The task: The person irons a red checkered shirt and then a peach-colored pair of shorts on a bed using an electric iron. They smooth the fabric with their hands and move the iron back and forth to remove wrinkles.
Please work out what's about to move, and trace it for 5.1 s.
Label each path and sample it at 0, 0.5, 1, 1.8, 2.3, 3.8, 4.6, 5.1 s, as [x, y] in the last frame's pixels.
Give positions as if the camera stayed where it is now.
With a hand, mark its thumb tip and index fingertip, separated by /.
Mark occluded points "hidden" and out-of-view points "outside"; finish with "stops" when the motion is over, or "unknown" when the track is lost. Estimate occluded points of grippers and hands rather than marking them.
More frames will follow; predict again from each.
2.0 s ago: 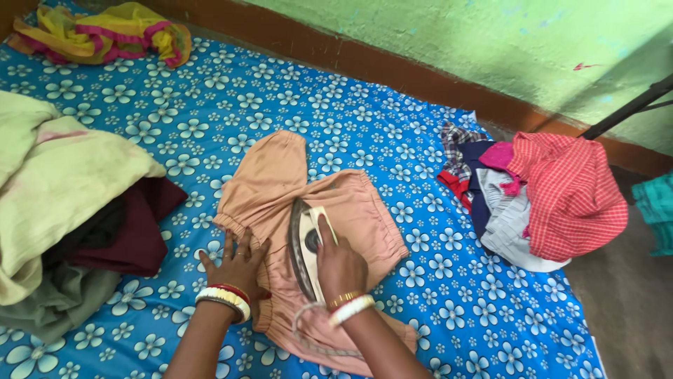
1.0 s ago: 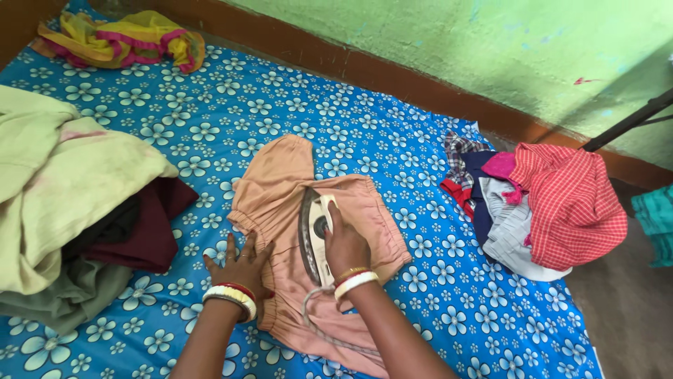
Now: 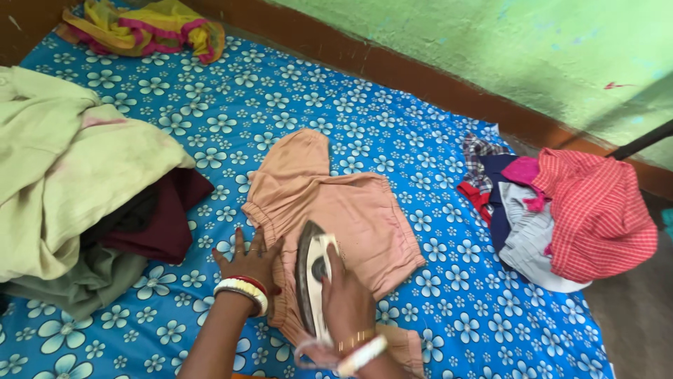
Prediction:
white electric iron: [318, 278] [315, 225] [316, 264] [354, 255] [354, 239] [353, 214] [355, 219] [377, 250]
peach-colored garment: [328, 218] [351, 211] [336, 217] [320, 229] [319, 230] [319, 227] [320, 229] [329, 229]
left hand: [280, 294]/[281, 239] [278, 291]/[283, 236] [281, 288]/[281, 234] [282, 286]/[281, 234] [281, 286]/[281, 235] [298, 290]/[296, 237] stops
right hand: [324, 278]/[333, 242] [321, 222]/[330, 193] [323, 265]/[329, 233] [364, 256]/[371, 226] [360, 235]/[370, 207] [360, 211]/[371, 185] [362, 215]/[372, 189] [386, 248]/[398, 222]

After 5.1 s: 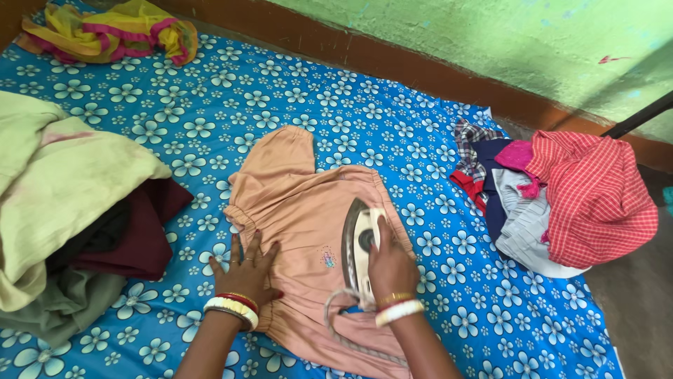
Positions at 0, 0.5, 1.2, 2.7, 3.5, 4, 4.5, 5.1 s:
white electric iron: [364, 249] [360, 249] [355, 229] [355, 228] [355, 229] [355, 228] [356, 227] [359, 218]
right hand: [373, 247]/[384, 219] [366, 247]/[376, 214] [348, 225]/[374, 192] [354, 234]/[378, 194] [351, 229]/[379, 200] [354, 230]/[378, 198] [352, 236]/[383, 188] [369, 228]/[388, 195]

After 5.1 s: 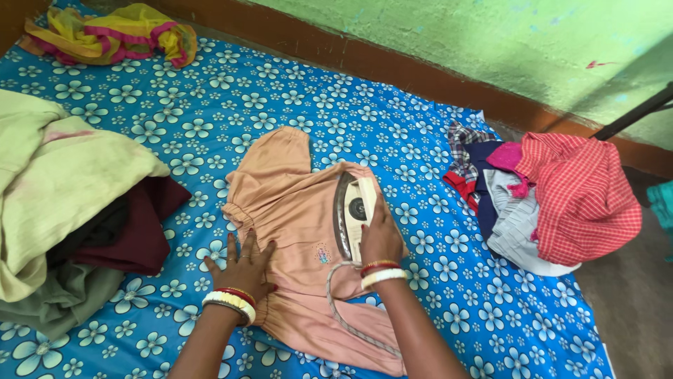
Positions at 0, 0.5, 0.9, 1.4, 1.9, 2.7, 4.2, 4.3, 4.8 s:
white electric iron: [354, 216] [368, 246] [410, 253] [477, 281] [490, 289] [490, 289] [467, 287] [493, 290] [493, 290]
peach-colored garment: [305, 233] [309, 237] [315, 240] [320, 245] [323, 242] [322, 240] [318, 235] [315, 233] [323, 227]
left hand: [277, 289]/[274, 242] [276, 290]/[274, 243] [271, 283]/[275, 244] [265, 280]/[249, 269] [274, 282]/[261, 284] [283, 337]/[286, 282] [301, 271]/[304, 262] [314, 282]/[318, 276] [313, 308]/[324, 292]
right hand: [364, 226]/[383, 194] [381, 254]/[396, 214] [430, 260]/[441, 230] [489, 288]/[510, 264] [363, 297]/[359, 282] [395, 295]/[392, 287] [477, 257]/[487, 250] [450, 254]/[448, 246] [437, 261]/[435, 246]

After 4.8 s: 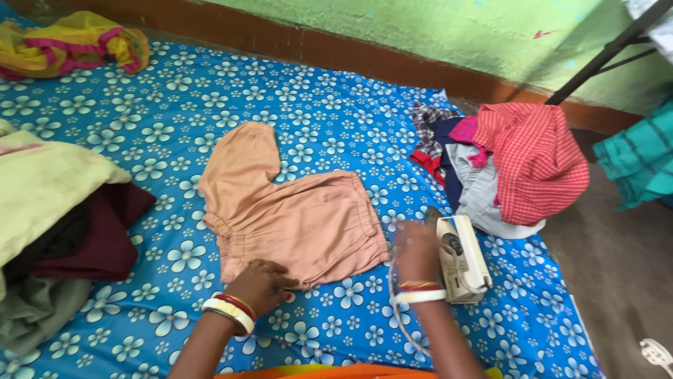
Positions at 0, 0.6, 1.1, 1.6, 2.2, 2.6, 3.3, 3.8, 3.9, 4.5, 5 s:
white electric iron: [456, 256] [455, 253] [451, 253] [391, 207] [270, 248] [263, 246] [276, 236] [295, 242] [295, 235] [308, 233] [326, 233]
peach-colored garment: [292, 219] [289, 221] [290, 221] [287, 224] [293, 216] [293, 213] [306, 212] [266, 225] [267, 225] [273, 224] [283, 223]
left hand: [287, 297]/[297, 282] [280, 295]/[291, 273] [283, 295]/[292, 272] [348, 311]/[330, 256] [323, 331]/[321, 325] [238, 274]/[227, 276] [241, 270]/[229, 265] [240, 269]/[228, 265] [241, 268]/[228, 264] [254, 260]/[240, 240] [241, 259]/[231, 251]
right hand: [402, 236]/[399, 223] [393, 273]/[414, 291] [450, 278]/[475, 268] [405, 229]/[414, 221] [283, 268]/[301, 254] [280, 267]/[288, 222] [288, 253]/[291, 213] [310, 260]/[312, 219] [307, 253]/[310, 212] [318, 251]/[323, 211] [338, 249]/[344, 210]

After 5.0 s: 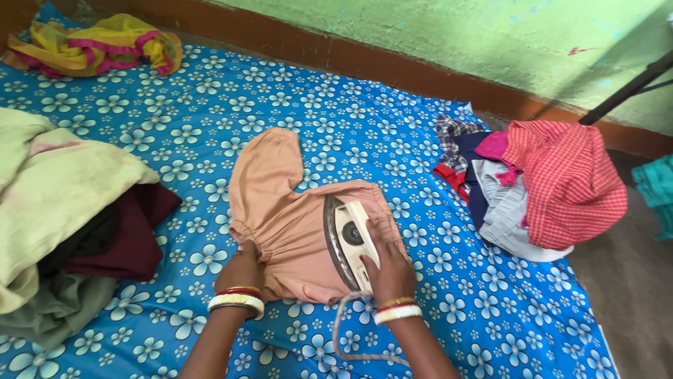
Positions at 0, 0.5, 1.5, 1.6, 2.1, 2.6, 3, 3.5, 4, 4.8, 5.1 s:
white electric iron: [351, 242] [361, 248] [360, 238] [363, 245] [360, 239] [356, 240] [355, 239] [328, 252] [331, 256] [324, 253] [321, 238]
peach-colored garment: [306, 228] [308, 226] [307, 227] [307, 226] [306, 228] [301, 227] [305, 227] [297, 226] [301, 226] [293, 226] [291, 223]
left hand: [263, 262]/[254, 253] [257, 260]/[246, 256] [254, 261]/[244, 255] [253, 261]/[244, 255] [260, 257]/[243, 254] [261, 260]/[232, 230] [278, 262]/[267, 229] [303, 296]/[293, 247] [305, 289]/[288, 240] [298, 295]/[283, 241] [298, 294]/[283, 241]
right hand: [361, 259]/[370, 220] [373, 267]/[382, 228] [370, 256]/[379, 218] [374, 264]/[381, 226] [370, 258]/[380, 220] [364, 249]/[378, 217] [361, 244]/[375, 210] [338, 258]/[346, 226] [337, 265]/[349, 230] [328, 262]/[340, 228] [333, 242]/[338, 213]

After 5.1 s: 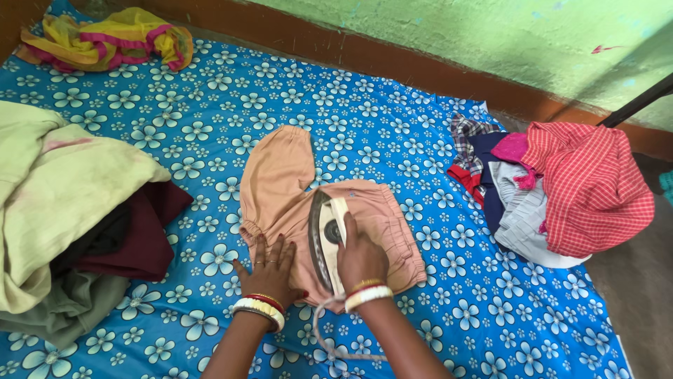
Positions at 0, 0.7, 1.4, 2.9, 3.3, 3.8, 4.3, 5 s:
white electric iron: [330, 240] [331, 248] [340, 258] [378, 261] [367, 233] [368, 259] [361, 226] [347, 238]
peach-colored garment: [300, 224] [299, 224] [307, 226] [324, 228] [320, 227] [326, 228] [322, 228] [312, 226]
left hand: [306, 297]/[291, 242] [304, 297]/[289, 243] [303, 298]/[290, 244] [304, 296]/[293, 245] [305, 293]/[295, 243] [305, 294]/[295, 246] [305, 293]/[296, 245] [274, 245]/[265, 235]
right hand: [342, 245]/[349, 215] [345, 255]/[350, 225] [353, 265]/[361, 233] [390, 269]/[403, 237] [377, 238]/[389, 210] [376, 267]/[390, 238] [371, 228]/[380, 202] [355, 242]/[366, 216]

